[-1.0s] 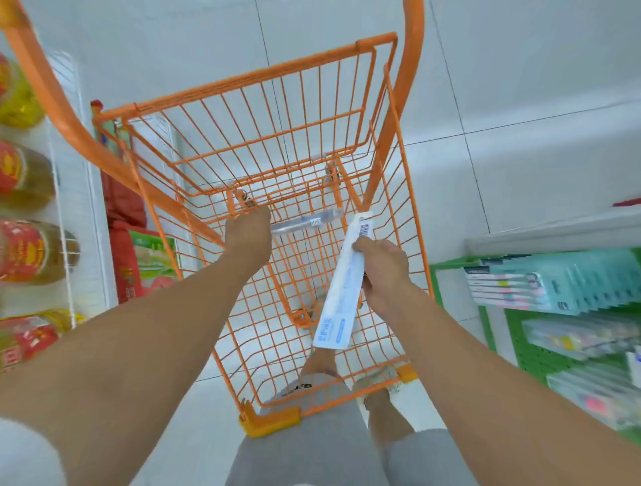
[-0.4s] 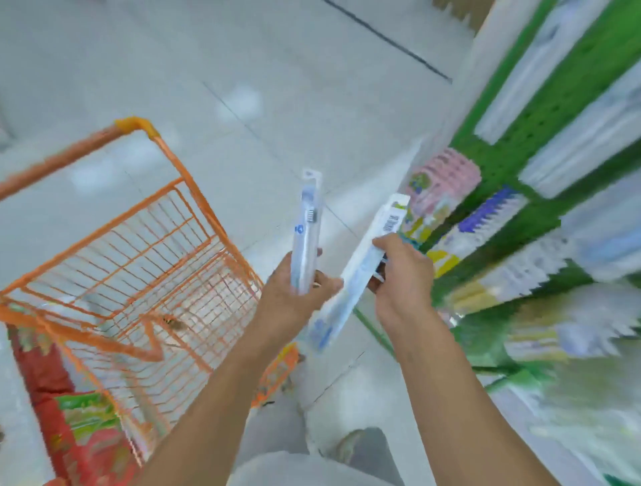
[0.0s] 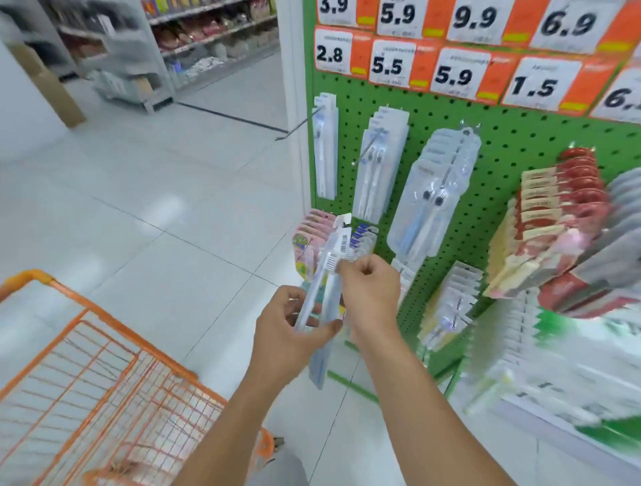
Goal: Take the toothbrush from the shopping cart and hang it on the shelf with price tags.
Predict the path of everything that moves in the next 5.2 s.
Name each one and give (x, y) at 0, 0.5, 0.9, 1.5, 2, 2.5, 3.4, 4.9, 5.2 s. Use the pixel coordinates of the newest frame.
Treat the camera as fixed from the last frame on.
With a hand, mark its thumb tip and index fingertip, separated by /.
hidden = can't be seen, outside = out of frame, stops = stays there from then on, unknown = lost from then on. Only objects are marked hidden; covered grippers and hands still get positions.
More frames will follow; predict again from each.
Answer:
toothbrush in pale blue pack: (330, 309) (320, 263) (277, 232) (262, 194) (260, 180) (278, 171) (304, 130) hidden hidden
toothbrush in pale blue pack: (314, 289) (279, 257) (253, 230) (226, 224) (239, 223) (239, 216) (265, 207) (308, 154) (311, 151)
left hand: (341, 326)/(314, 303) (311, 277)/(312, 266) (276, 254)/(272, 250) (235, 213)/(235, 220) (246, 214)/(248, 216) (251, 208)/(251, 209) (268, 198)/(272, 200) (308, 165)/(309, 151) (308, 170)/(312, 146)
right hand: (334, 263)/(354, 276) (326, 233)/(329, 228) (310, 202)/(303, 210) (276, 157)/(279, 163) (275, 152)/(277, 158) (298, 140)/(296, 154) (284, 159)/(282, 163) (318, 134)/(320, 142) (320, 133)/(323, 139)

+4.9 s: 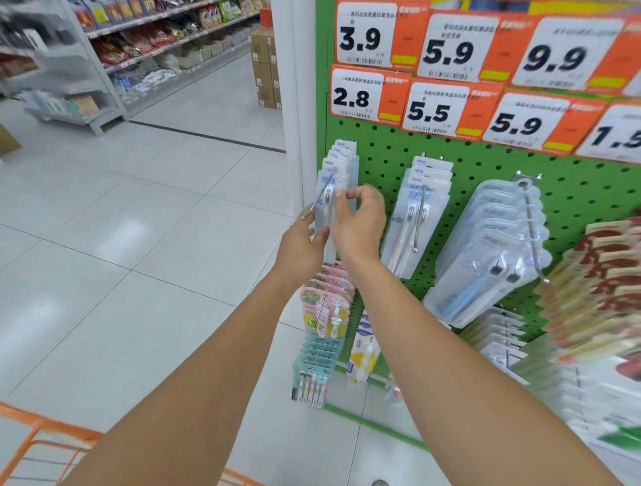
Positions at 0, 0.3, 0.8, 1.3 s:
left hand: (328, 227)/(324, 206) (328, 232)/(328, 201) (332, 228)/(334, 198) (344, 280)/(343, 255)
right hand: (339, 190)/(341, 198) (341, 189)/(344, 195) (349, 220)/(367, 197) (410, 282)/(405, 273)

